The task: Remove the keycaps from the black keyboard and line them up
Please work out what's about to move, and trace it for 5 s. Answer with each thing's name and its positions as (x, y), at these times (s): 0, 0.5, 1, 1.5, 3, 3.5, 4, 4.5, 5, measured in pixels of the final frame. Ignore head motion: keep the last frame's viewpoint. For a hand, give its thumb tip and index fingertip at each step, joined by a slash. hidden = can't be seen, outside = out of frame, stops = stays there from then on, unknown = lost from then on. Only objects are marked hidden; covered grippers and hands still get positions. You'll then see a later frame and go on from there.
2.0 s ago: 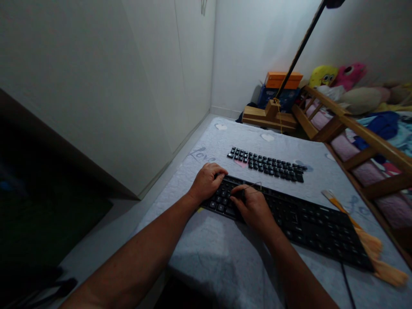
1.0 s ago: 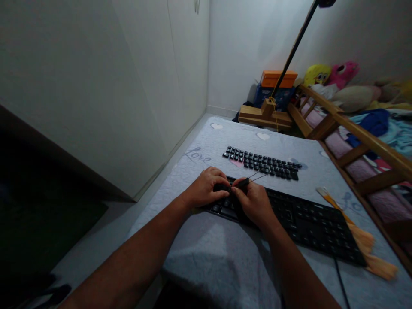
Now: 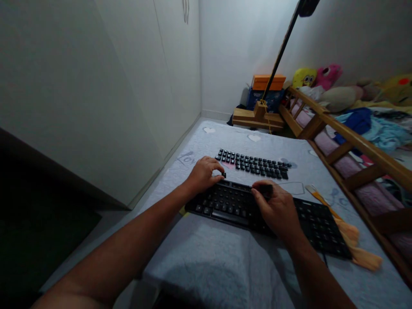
wire keycap puller with black handle: (268, 189) (270, 196) (269, 196) (268, 196) (268, 196) (265, 198) (235, 191) (227, 194) (225, 195)
black keycap: (224, 174) (233, 166) stops
left hand: (223, 178)/(224, 175) (230, 167)/(232, 164) (230, 166)/(232, 164) (231, 166)/(233, 165) (230, 166)/(232, 164) (211, 170)/(213, 169) (205, 173)/(208, 173) stops
right hand: (254, 189)/(251, 189) (259, 193)/(257, 192) (259, 193)/(257, 192) (259, 192)/(257, 192) (258, 192)/(257, 192) (254, 195)/(253, 194) (225, 197)/(223, 195) (217, 198)/(216, 195) (215, 199)/(214, 196)

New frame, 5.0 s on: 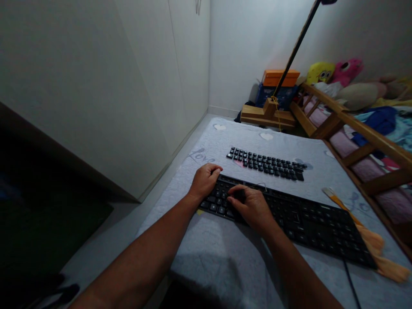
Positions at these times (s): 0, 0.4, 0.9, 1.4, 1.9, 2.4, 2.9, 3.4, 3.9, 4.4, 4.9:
wire keycap puller with black handle: (240, 195) (237, 196) (236, 203) (243, 199) (240, 198) (239, 198) (236, 195) (235, 196) (236, 196) (237, 192) (238, 188)

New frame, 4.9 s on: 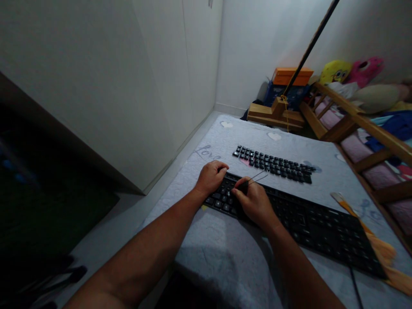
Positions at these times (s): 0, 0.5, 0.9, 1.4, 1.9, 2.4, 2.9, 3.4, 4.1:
wire keycap puller with black handle: (244, 186) (243, 183) (244, 182) (246, 180) (257, 184) (259, 186) (279, 194) stops
black keycap: hidden hidden hidden (233, 191) (241, 186) (243, 185) (240, 167) (243, 162) (242, 161)
left hand: (225, 169)/(229, 170) (225, 169)/(230, 170) (225, 170)/(229, 170) (227, 171)/(230, 171) (238, 191)/(241, 185) (239, 188)/(241, 185) (237, 170)/(239, 167) (241, 165)/(242, 163) (239, 164)/(241, 163)
right hand: (234, 190)/(235, 188) (234, 188)/(235, 186) (234, 188)/(235, 186) (235, 186)/(236, 184) (246, 185)/(247, 184) (249, 186)/(249, 186) (269, 190)/(269, 190) stops

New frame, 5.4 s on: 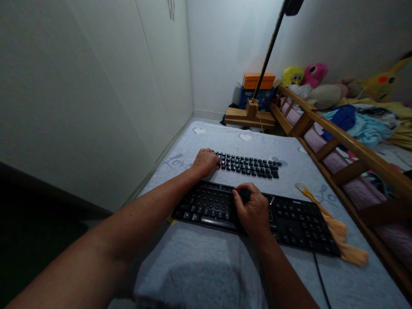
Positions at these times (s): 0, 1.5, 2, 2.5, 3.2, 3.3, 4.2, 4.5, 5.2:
wire keycap puller with black handle: (245, 195) (244, 195) (234, 200) (215, 201) (208, 200) (208, 200) (205, 199) (204, 196) (205, 189)
left hand: (217, 167)/(218, 165) (209, 164)/(212, 162) (191, 176)/(194, 177) stops
right hand: (236, 191)/(237, 192) (235, 191)/(235, 192) (224, 198)/(224, 198) (206, 203)/(205, 201) (199, 204)/(197, 201) (199, 204)/(197, 202) (197, 203)/(196, 198) (197, 201)/(196, 198) (198, 195)/(198, 192)

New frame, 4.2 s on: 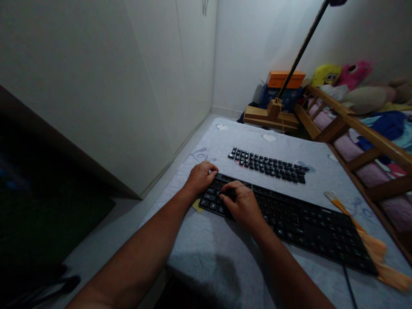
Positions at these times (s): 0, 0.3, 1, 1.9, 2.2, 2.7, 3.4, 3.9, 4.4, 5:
wire keycap puller with black handle: (230, 193) (229, 191) (231, 184) (246, 181) (246, 183) (262, 195) (266, 195) stops
black keycap: hidden hidden hidden (232, 183) (232, 183) (230, 173) (231, 163) (231, 163) (236, 161) (236, 160)
left hand: (215, 172)/(218, 173) (215, 172)/(218, 173) (215, 173)/(218, 174) (228, 190)/(232, 183) (228, 188)/(231, 183) (229, 175)/(230, 172) (228, 165)/(231, 162) (228, 165)/(230, 162) (233, 163)/(235, 160) (234, 162)/(235, 159)
right hand: (222, 195)/(221, 191) (222, 194)/(221, 191) (223, 189)/(223, 186) (236, 183)/(236, 182) (237, 186)/(236, 185) (256, 191)/(255, 191) (260, 191)/(259, 191) stops

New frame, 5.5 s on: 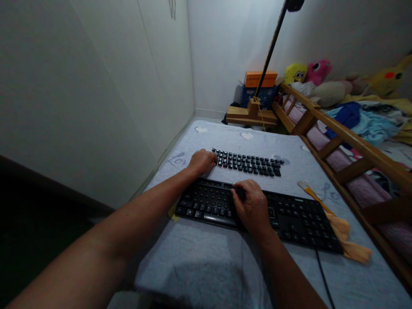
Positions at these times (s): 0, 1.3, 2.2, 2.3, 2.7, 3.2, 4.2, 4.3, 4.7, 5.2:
wire keycap puller with black handle: (241, 193) (205, 191) (201, 193) (200, 192) (199, 192) (199, 191) (199, 179) (200, 181) (199, 188) (200, 187)
left hand: (214, 164)/(216, 161) (190, 181)/(193, 178) stops
right hand: (235, 190)/(234, 190) (199, 197)/(196, 194) (192, 199)/(191, 196) (192, 198)/(190, 195) (190, 198)/(189, 195) (192, 196)/(190, 193) (191, 187)/(192, 187) (191, 189)/(191, 188) (192, 196)/(190, 194) (195, 195)/(192, 193)

